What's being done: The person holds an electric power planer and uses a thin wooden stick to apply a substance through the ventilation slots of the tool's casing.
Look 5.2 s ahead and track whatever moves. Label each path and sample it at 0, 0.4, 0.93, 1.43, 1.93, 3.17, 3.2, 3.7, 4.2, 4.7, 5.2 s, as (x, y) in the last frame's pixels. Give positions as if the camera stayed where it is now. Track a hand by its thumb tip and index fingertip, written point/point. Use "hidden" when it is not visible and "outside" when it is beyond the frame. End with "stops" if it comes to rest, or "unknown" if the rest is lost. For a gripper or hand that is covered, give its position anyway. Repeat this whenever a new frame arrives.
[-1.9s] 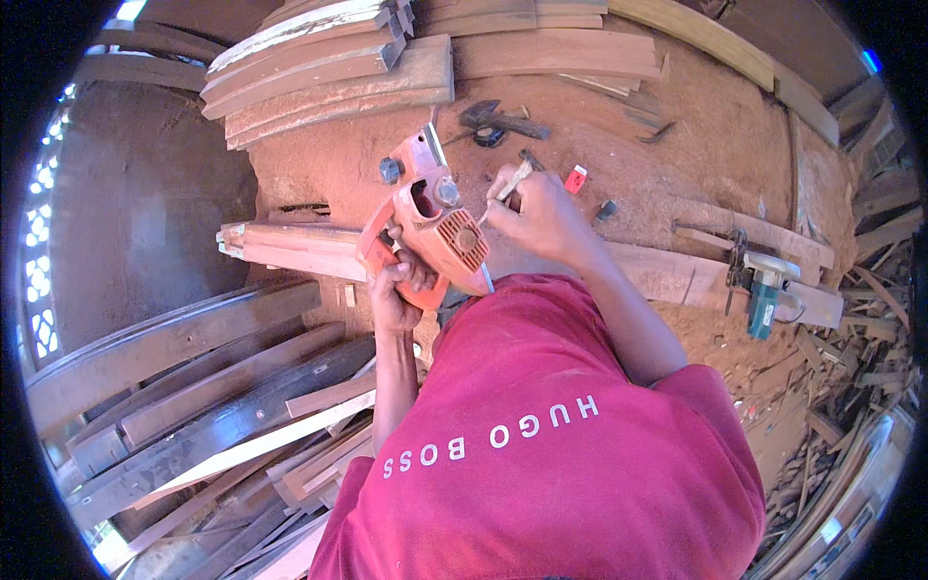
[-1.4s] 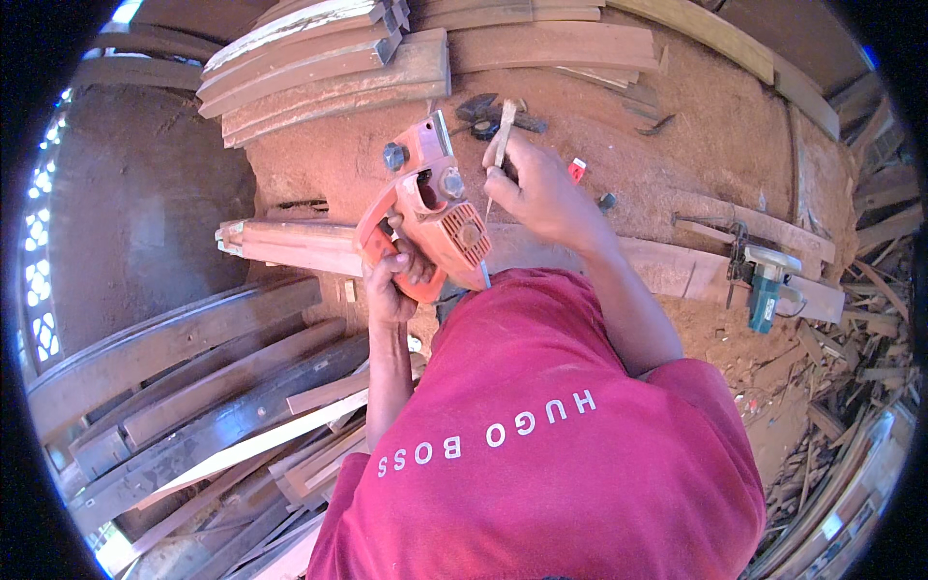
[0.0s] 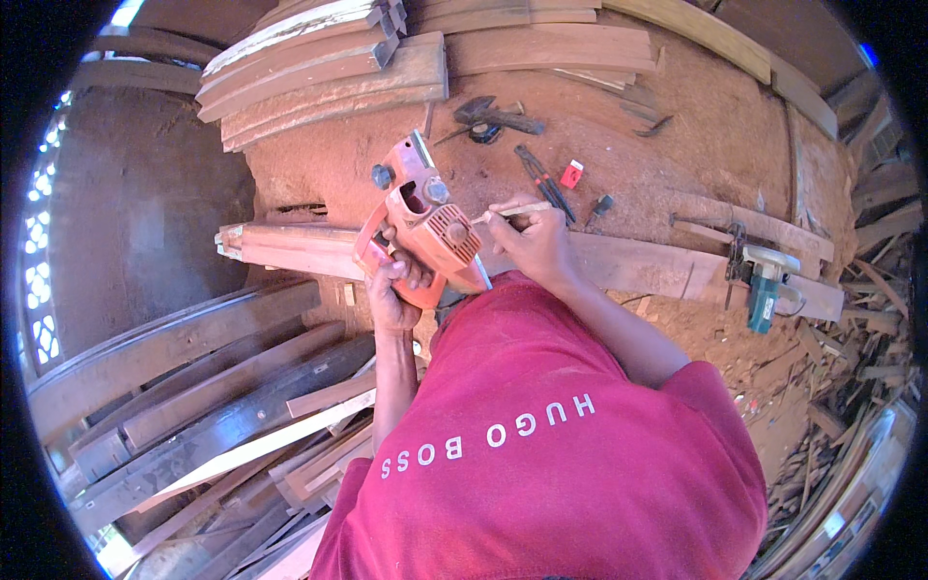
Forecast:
orange electric power planer: (420, 225) (421, 225) (422, 223) (422, 225) (421, 227) (420, 230) (420, 230) (401, 221) stops
thin wooden stick: (510, 212) (501, 217) (511, 217) (501, 199) (499, 196) (502, 208) (502, 208) (656, 183) (632, 250) (610, 256) (622, 244)
left hand: (397, 265)/(394, 237) (398, 264)/(398, 254) (400, 263)/(397, 266) (398, 261)/(399, 267) (400, 264)/(400, 267) (396, 263)/(398, 268) (396, 263)/(398, 265) (389, 230)/(381, 222) (390, 226)/(382, 224) (384, 225)/(379, 226) (382, 225)/(380, 229)
right hand: (492, 219)/(492, 215) (481, 223)/(480, 220) (492, 219)/(491, 216) (484, 212)/(487, 207) (482, 208)/(490, 203) (483, 216)/(483, 215) (483, 213)/(484, 212) (629, 183)/(632, 185) (619, 247)/(619, 254) (612, 250)/(611, 257) (624, 243)/(619, 244)

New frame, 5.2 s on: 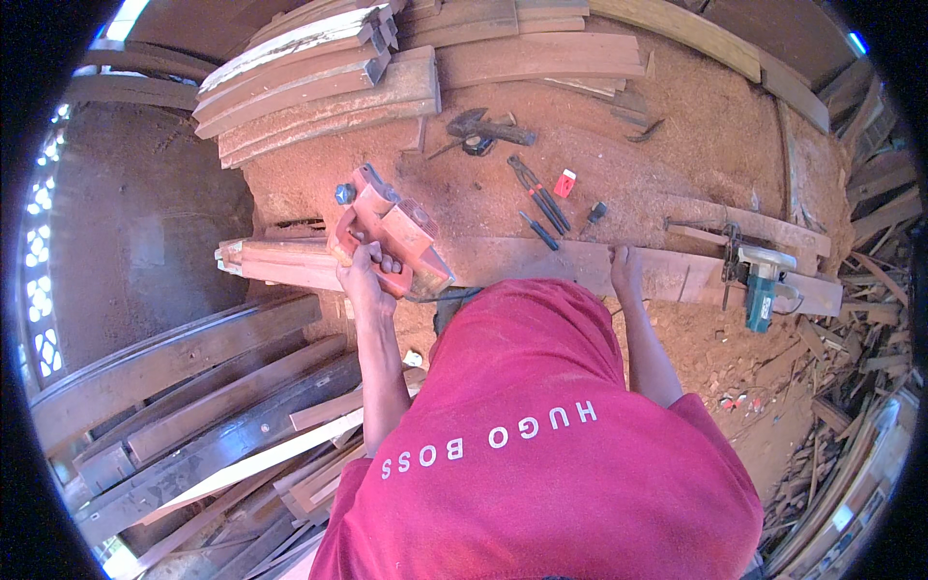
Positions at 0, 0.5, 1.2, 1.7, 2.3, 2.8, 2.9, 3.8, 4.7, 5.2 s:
thin wooden stick: (615, 249) (474, 201) (455, 183) (479, 177) (476, 182) (479, 175) (479, 173) (473, 171) (457, 197) (447, 224)
left hand: (372, 242)/(371, 246) (375, 251)/(367, 241) (382, 255)/(371, 244) (380, 262)/(370, 245) (376, 260)/(369, 243) (379, 257)/(371, 240) (380, 256)/(372, 239) (384, 255)/(376, 239) stops
right hand: (616, 249)/(612, 250) (466, 214)/(464, 202) (452, 193)/(452, 185) (485, 161)/(475, 161) (486, 174)/(482, 182) (484, 167)/(480, 172) (484, 165)/(480, 168) (474, 169)/(475, 163) (454, 218)/(453, 210) (456, 224)/(446, 217)

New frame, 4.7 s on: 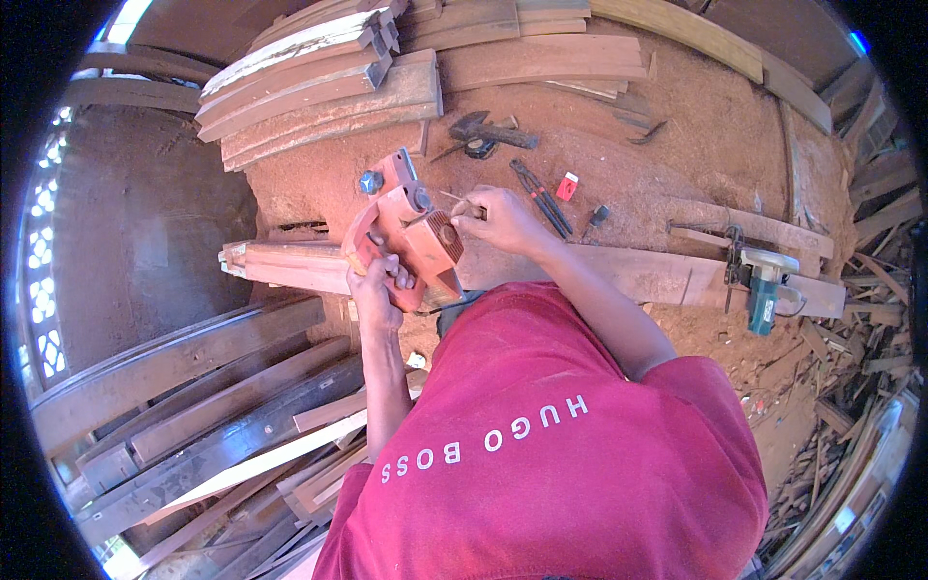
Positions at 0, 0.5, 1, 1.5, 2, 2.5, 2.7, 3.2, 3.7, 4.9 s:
thin wooden stick: (463, 200) (452, 228) (533, 146) (600, 211) (612, 186) (562, 173) (539, 178) (498, 197) (482, 207) (471, 188)
left hand: (390, 260)/(381, 246) (393, 261)/(384, 248) (389, 260)/(384, 257) (377, 263)/(375, 238) (362, 275)/(361, 249) (365, 277)/(365, 253) (368, 276)/(374, 271) (372, 275)/(375, 275) (373, 276)/(378, 264) (381, 276)/(379, 238)
right hand: (459, 222)/(458, 213) (461, 228)/(451, 221) (516, 163)/(516, 161) (610, 192)/(599, 189) (604, 179)/(596, 177) (552, 176)/(549, 167) (521, 184)/(520, 173) (466, 213)/(465, 197) (461, 219)/(459, 206) (452, 214)/(455, 199)

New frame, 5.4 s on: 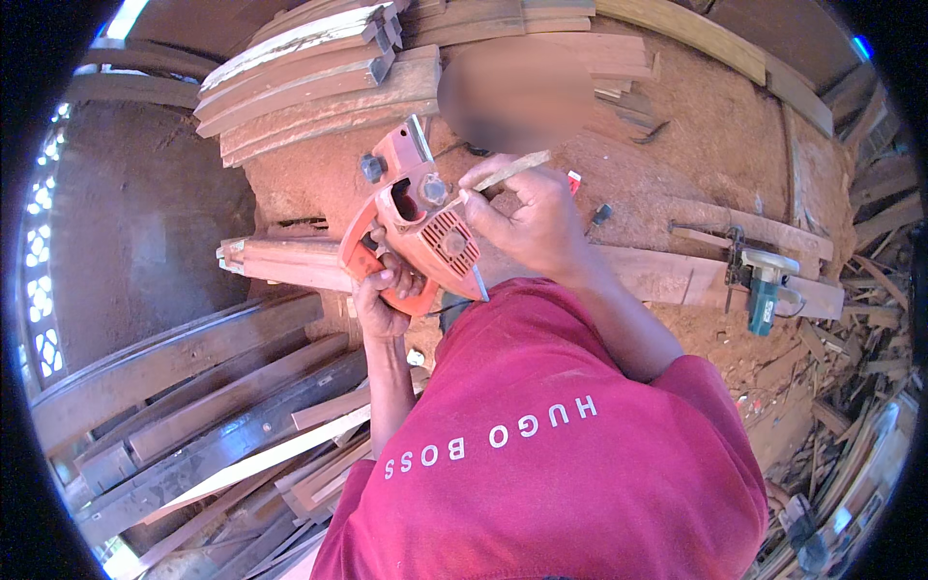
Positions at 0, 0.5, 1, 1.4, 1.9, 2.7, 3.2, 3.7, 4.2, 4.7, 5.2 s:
thin wooden stick: (490, 181) (481, 199) (480, 184) (487, 185) (512, 241) (495, 258) (497, 257) (476, 295) (479, 266) (478, 263) (528, 217)
left hand: (387, 274)/(385, 235) (390, 272)/(386, 232) (390, 274)/(386, 234) (386, 271)/(390, 259) (372, 275)/(374, 282) (373, 272)/(376, 275) (375, 275)/(382, 263) (378, 277)/(383, 273) (379, 278)/(373, 235) (385, 275)/(380, 234) (383, 273)/(384, 281)
right hand: (471, 201)/(470, 185) (461, 214)/(462, 200) (466, 198)/(467, 186) (467, 202)/(467, 195) (491, 252)/(489, 239) (474, 274)/(477, 257) (478, 265)/(477, 252) (457, 291)/(451, 277) (459, 266)/(458, 256) (456, 265)/(458, 254) (493, 229)/(491, 218)

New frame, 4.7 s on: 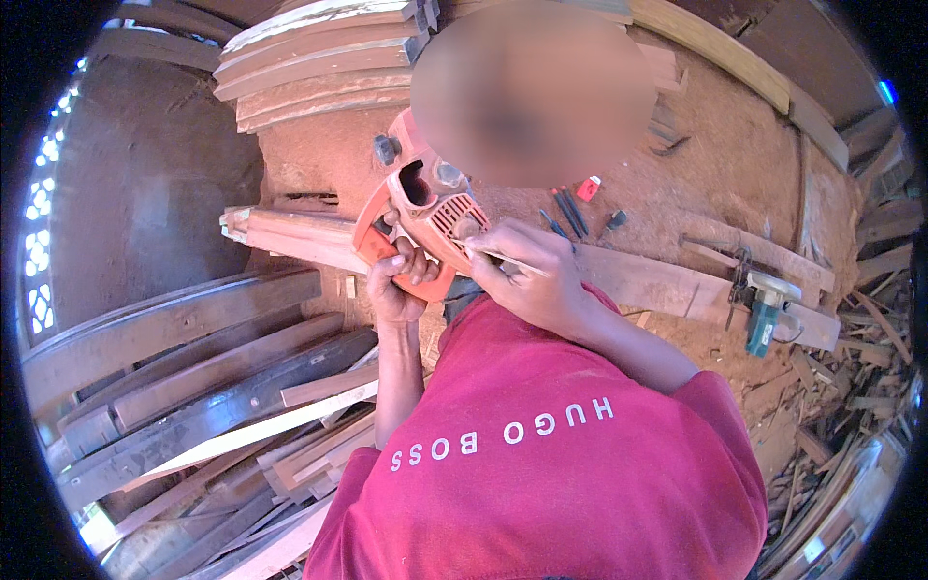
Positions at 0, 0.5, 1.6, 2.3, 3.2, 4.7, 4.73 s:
thin wooden stick: (497, 255) (554, 215) (504, 210) (495, 202) (507, 201) (506, 196) (502, 194)
left hand: (396, 258)/(394, 216) (394, 256)/(394, 264) (392, 260)/(392, 218) (394, 259)/(393, 223) (395, 258)/(395, 237) (395, 259)/(391, 224) (395, 258)/(391, 224)
right hand: (474, 255)/(477, 244) (517, 223)/(516, 212) (488, 217)/(489, 208) (479, 215)/(483, 204) (489, 213)/(492, 207) stops

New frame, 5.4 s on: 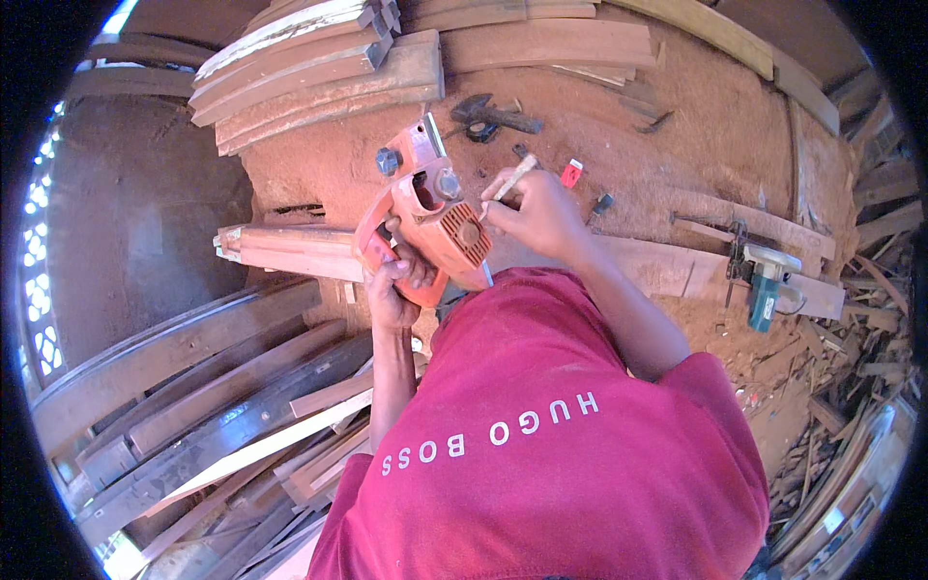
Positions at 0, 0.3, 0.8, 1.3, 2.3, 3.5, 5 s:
thin wooden stick: (505, 188) (521, 204) (511, 212) (516, 225) (510, 192) (492, 194) (537, 212)
right hand: (489, 208)/(491, 202) (499, 213)/(497, 205) (488, 219)/(484, 212) (490, 225)/(488, 216) (494, 199)/(494, 190) (474, 205)/(475, 196) (519, 209)/(519, 200)

